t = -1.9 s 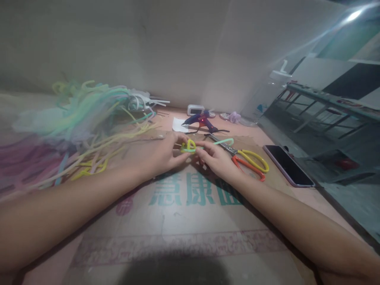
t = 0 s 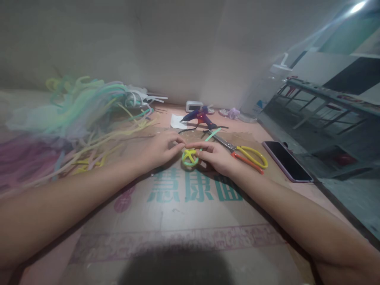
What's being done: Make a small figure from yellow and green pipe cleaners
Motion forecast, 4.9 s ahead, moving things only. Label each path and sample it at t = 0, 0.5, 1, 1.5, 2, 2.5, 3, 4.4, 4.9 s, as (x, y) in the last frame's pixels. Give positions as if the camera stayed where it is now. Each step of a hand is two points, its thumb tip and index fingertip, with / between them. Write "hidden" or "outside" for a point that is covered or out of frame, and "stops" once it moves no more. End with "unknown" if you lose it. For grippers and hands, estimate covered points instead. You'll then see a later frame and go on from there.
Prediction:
yellow and green pipe cleaner figure: (190, 157) (194, 148) (198, 143) (197, 144) (210, 133) (206, 136) (197, 143) (190, 144) (191, 146)
left hand: (184, 145)/(183, 147) (178, 138)/(177, 144) (188, 148)/(180, 151) (184, 145)/(186, 147) (178, 143)/(183, 141) (186, 164)/(194, 161) (189, 148)/(188, 146) (192, 151)/(189, 148) (189, 151)/(189, 150)
right hand: (193, 153)/(185, 148) (197, 145)/(191, 138) (200, 141)/(198, 135) (201, 142)/(198, 136) (214, 133)/(212, 129) (210, 135)/(209, 132) (201, 140)/(199, 137) (194, 147)/(193, 147) (193, 148)/(193, 146)

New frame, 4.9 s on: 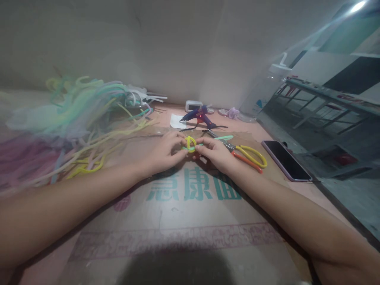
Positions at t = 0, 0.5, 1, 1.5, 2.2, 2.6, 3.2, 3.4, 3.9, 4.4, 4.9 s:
left hand: (189, 150)/(189, 149) (188, 151)/(187, 152) (186, 149)/(189, 147) (187, 145)/(180, 148) (181, 146)/(184, 148) (187, 146)/(183, 149) (181, 148)/(181, 148) (180, 148)/(181, 149) (188, 146)/(183, 149) (182, 148)/(183, 149) (188, 146)/(183, 149)

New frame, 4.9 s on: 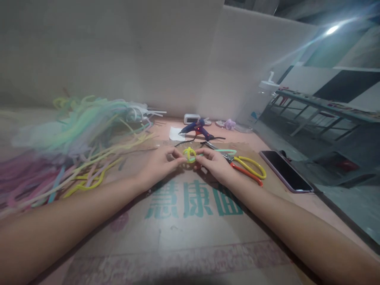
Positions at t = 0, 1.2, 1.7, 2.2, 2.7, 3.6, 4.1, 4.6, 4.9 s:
left hand: (186, 159)/(182, 162) (185, 160)/(184, 161) (185, 156)/(182, 161) (183, 152)/(176, 165) (186, 161)/(181, 162) (183, 155)/(178, 166) (184, 156)/(183, 158) (188, 164)/(190, 161) (189, 164)/(190, 162)

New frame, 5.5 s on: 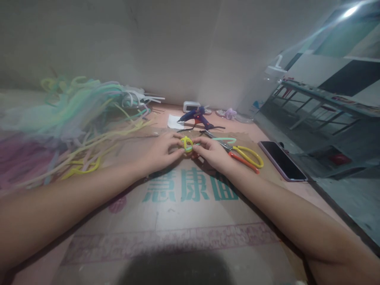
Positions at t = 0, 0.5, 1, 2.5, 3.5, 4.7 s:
left hand: (184, 150)/(187, 150) (185, 150)/(186, 150) (186, 152)/(186, 152) (186, 151)/(186, 150) (184, 149)/(184, 149) (186, 149)/(183, 144)

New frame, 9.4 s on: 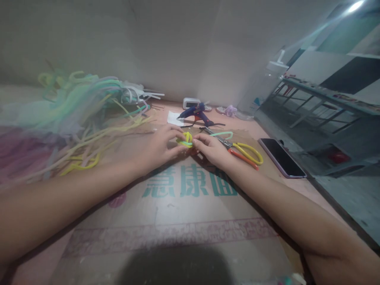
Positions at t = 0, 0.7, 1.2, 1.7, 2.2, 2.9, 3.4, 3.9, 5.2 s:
right hand: (189, 140)/(191, 144) (189, 140)/(191, 144) (189, 141)/(191, 144) (190, 140)/(190, 141) (189, 141)/(190, 141) (188, 142)/(190, 142) (190, 142)/(189, 140) (197, 142)/(191, 138) (193, 141)/(191, 144)

